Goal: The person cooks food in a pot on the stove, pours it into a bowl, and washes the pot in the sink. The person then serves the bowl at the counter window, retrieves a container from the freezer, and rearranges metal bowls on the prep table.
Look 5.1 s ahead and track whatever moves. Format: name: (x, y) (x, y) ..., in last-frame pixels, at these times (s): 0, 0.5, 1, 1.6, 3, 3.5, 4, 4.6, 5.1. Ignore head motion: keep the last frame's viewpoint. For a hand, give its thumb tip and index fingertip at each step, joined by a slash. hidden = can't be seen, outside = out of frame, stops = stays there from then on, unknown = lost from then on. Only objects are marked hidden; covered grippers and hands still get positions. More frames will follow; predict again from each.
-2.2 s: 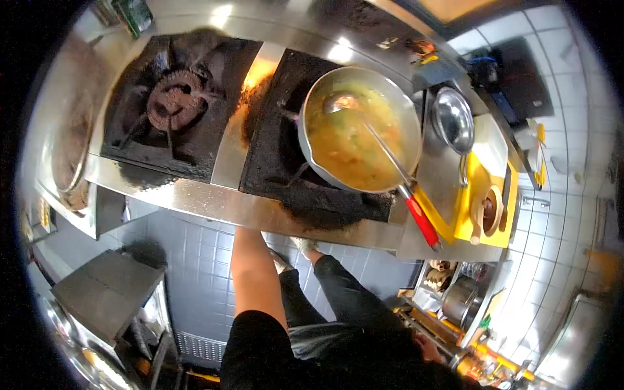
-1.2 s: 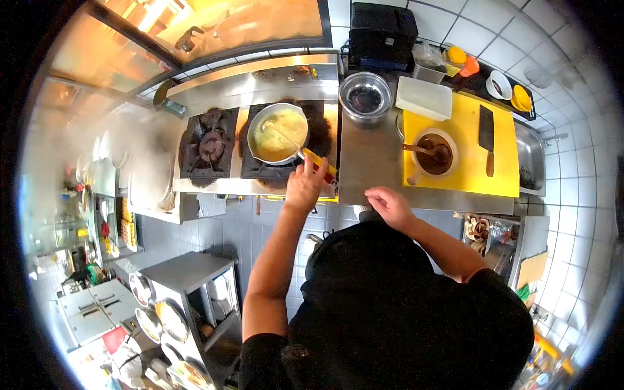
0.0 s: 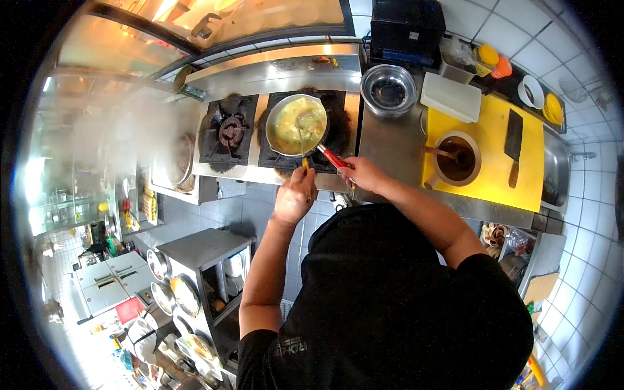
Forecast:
ladle with yellow handle: (303, 154) (308, 147) (294, 166) (286, 154) (307, 151) (299, 152) (294, 152) (291, 161) (305, 149)
left hand: (312, 182)/(313, 171) (313, 176)/(316, 163) (287, 193)/(293, 183) (295, 187)/(295, 182) (315, 175)/(314, 172) (314, 175)/(313, 170) (305, 174)/(305, 165) (299, 180)/(297, 170) (317, 184)/(317, 172)
right hand: (340, 170)/(340, 172) (340, 170)/(343, 173) (340, 171)/(342, 175) (339, 172)/(341, 174) (341, 178)/(341, 172) (352, 176)/(354, 165) (351, 178)/(351, 165) (343, 179)/(341, 169) (366, 190)/(365, 173)

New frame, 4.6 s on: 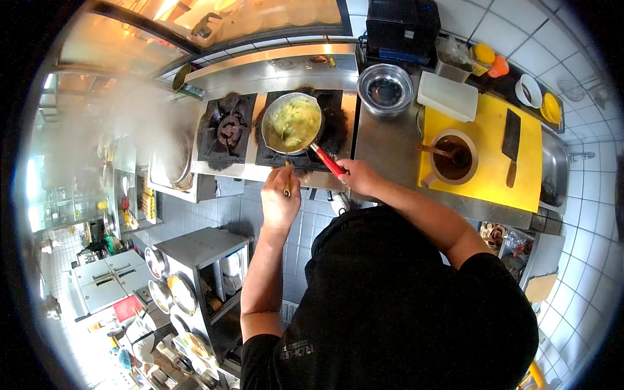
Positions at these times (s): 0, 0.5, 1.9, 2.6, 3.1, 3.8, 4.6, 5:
metal saucepan with red handle: (293, 123) (292, 123) (292, 123) (292, 123) (289, 124) (373, 125) (508, 163) (500, 161)
ladle with yellow handle: (287, 158) (301, 147) (326, 141) (302, 142) (280, 158) (349, 160) (481, 196) (476, 185)
left hand: (294, 176)/(292, 167) (312, 181)/(312, 169) (307, 191)/(302, 189) (316, 178)/(311, 156) (292, 186)/(290, 181) (325, 178)/(337, 169) (466, 235)/(484, 226) (459, 227)/(476, 220)
right hand: (339, 176)/(336, 167) (361, 187)/(360, 170) (409, 233)/(404, 226) (339, 144)/(324, 158) (307, 167)/(312, 168) (399, 210)/(402, 211) (490, 228)/(491, 231) (485, 226)/(487, 229)

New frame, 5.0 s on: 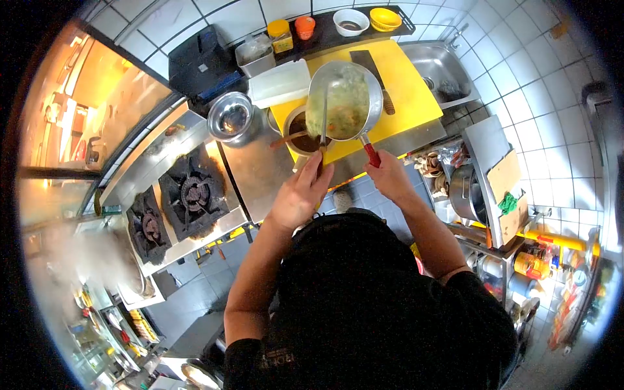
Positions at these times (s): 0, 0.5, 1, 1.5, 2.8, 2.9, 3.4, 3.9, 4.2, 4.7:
metal saucepan with red handle: (344, 100) (336, 104) (332, 98) (327, 96) (318, 98) (320, 96) (324, 93) (331, 87) (377, 68) (445, 72)
ladle with yellow handle: (323, 138) (320, 144) (325, 151) (301, 155) (314, 150) (323, 158) (298, 165) (304, 164) (406, 91) (456, 79)
left hand: (321, 185)/(329, 167) (321, 188)/(325, 171) (321, 204)/(324, 191) (300, 204)/(304, 190) (321, 187)/(321, 172) (327, 200)/(328, 187) (297, 208)/(298, 198) (309, 214)/(311, 206) (431, 136)/(422, 112) (434, 124)/(431, 117)
right hand: (366, 165)/(374, 165) (360, 166)/(369, 163) (362, 160)/(369, 156) (363, 154)/(371, 151) (352, 160)/(360, 155) (353, 159)/(361, 155) (358, 151)/(366, 147) (375, 136)/(382, 131) (419, 116)/(423, 120) (449, 88)/(452, 91)

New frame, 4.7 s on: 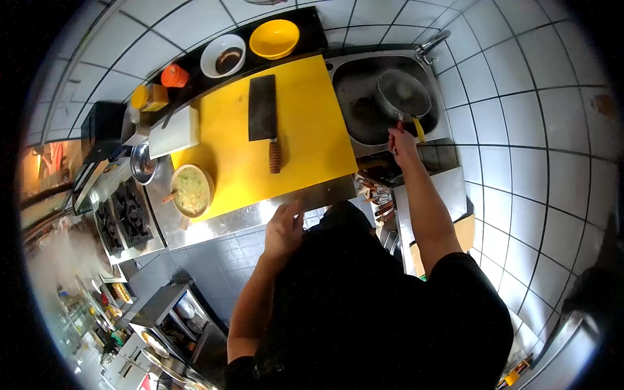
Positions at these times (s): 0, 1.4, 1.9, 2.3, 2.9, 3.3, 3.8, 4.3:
ladle with yellow handle: (409, 113) (385, 102) stops
small round sink strainer: hidden hidden hidden (418, 78) (421, 79) (407, 99) (396, 128) (373, 306)
left hand: (302, 215)/(300, 204) (313, 223)/(310, 214) (305, 232)/(302, 223) (307, 227)/(304, 218) (308, 223)/(307, 214) (302, 217)/(303, 208) (284, 239)/(289, 232) (289, 285)/(291, 281)
right hand: (391, 128)/(392, 133) (357, 110)/(356, 105) (359, 106)/(358, 96) (418, 89)/(425, 70) (421, 88)/(429, 71) (401, 112)/(414, 93) (381, 134)/(407, 126) (362, 303)/(385, 307)

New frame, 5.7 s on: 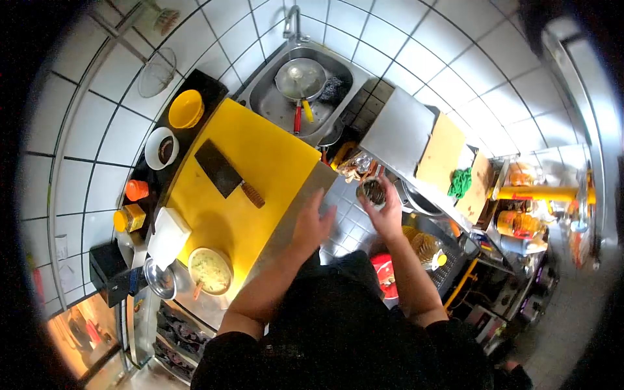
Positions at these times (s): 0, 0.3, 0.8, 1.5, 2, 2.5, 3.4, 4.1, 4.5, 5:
metal saucepan with red handle: (300, 80) (300, 80) (301, 82) (290, 72) (295, 85) (294, 78) (293, 84) stops
beige ceramic bowl with handle: (211, 270) (211, 270) (211, 270) (211, 270) (211, 270) (211, 270) (211, 270) (220, 262) (224, 309) (219, 319)
brown wooden spoon: (198, 290) (198, 290) (198, 290) (198, 290) (198, 290) (198, 290) (198, 290) (217, 288) (229, 331) (230, 340)
small round sink strainer: (373, 193) (365, 120) (337, 81) (317, 103) hidden hidden hidden hidden hidden hidden
white rectangular plastic container: (168, 237) (168, 237) (168, 237) (168, 237) (168, 237) (168, 237) (168, 237) (168, 237) (170, 240) (185, 233)
left hand: (333, 208)/(321, 193) (308, 121)/(297, 119) (301, 114)/(299, 120) (294, 107)/(292, 115) (306, 116)/(301, 123) (301, 107)/(298, 112) (226, 302)/(223, 300) (243, 284)/(246, 284) (253, 321)/(254, 325) (244, 324)/(246, 326)
right hand: (362, 199)/(382, 176) (358, 130)/(373, 105) (333, 87)/(342, 74) (315, 108)/(317, 98) (309, 41)/(308, 33) (304, 41)/(305, 32) (320, 77)/(330, 66) (235, 221)/(231, 200) (173, 228)/(179, 226) (197, 228)/(203, 224)

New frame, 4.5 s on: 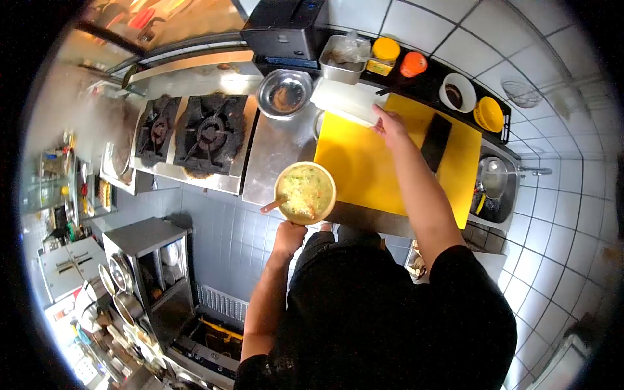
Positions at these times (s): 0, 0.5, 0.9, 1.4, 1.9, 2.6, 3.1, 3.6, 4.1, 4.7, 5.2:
beige ceramic bowl with handle: (305, 193) (279, 185) (274, 169) stops
brown wooden spoon: (274, 205) (253, 205) (250, 187) stops
white rectangular plastic container: (349, 101) (365, 119) (370, 133) (371, 138) (368, 148) (383, 161) (388, 162) (382, 190) (399, 208) (404, 209) (393, 215)
stainless steel bowl: (285, 94) (285, 94) (285, 94) (285, 94) (285, 94) (285, 94) (322, 110) (380, 145) (410, 164) (421, 168) (399, 170)
white paper order ticket: hidden hidden hidden hidden hidden hidden outside outside outside (259, 237) hidden
left hand: (304, 228)/(302, 233) (289, 217)/(288, 220) (287, 198)/(285, 198) (309, 210)/(306, 216) (340, 118)/(339, 122) (321, 107)/(318, 114) (314, 131)/(311, 128) (360, 166)/(355, 163) outside (267, 235)/(265, 227) (284, 197)/(284, 201)
right hand: (373, 107)/(376, 113) (383, 137)/(385, 141) (385, 118)/(395, 111) (366, 107)/(379, 112) (372, 117)/(384, 124) (400, 150)/(395, 146) (409, 157)/(402, 152) (404, 155)/(397, 152) (435, 174)/(425, 169) (441, 179)/(434, 173) (427, 180)/(423, 177)

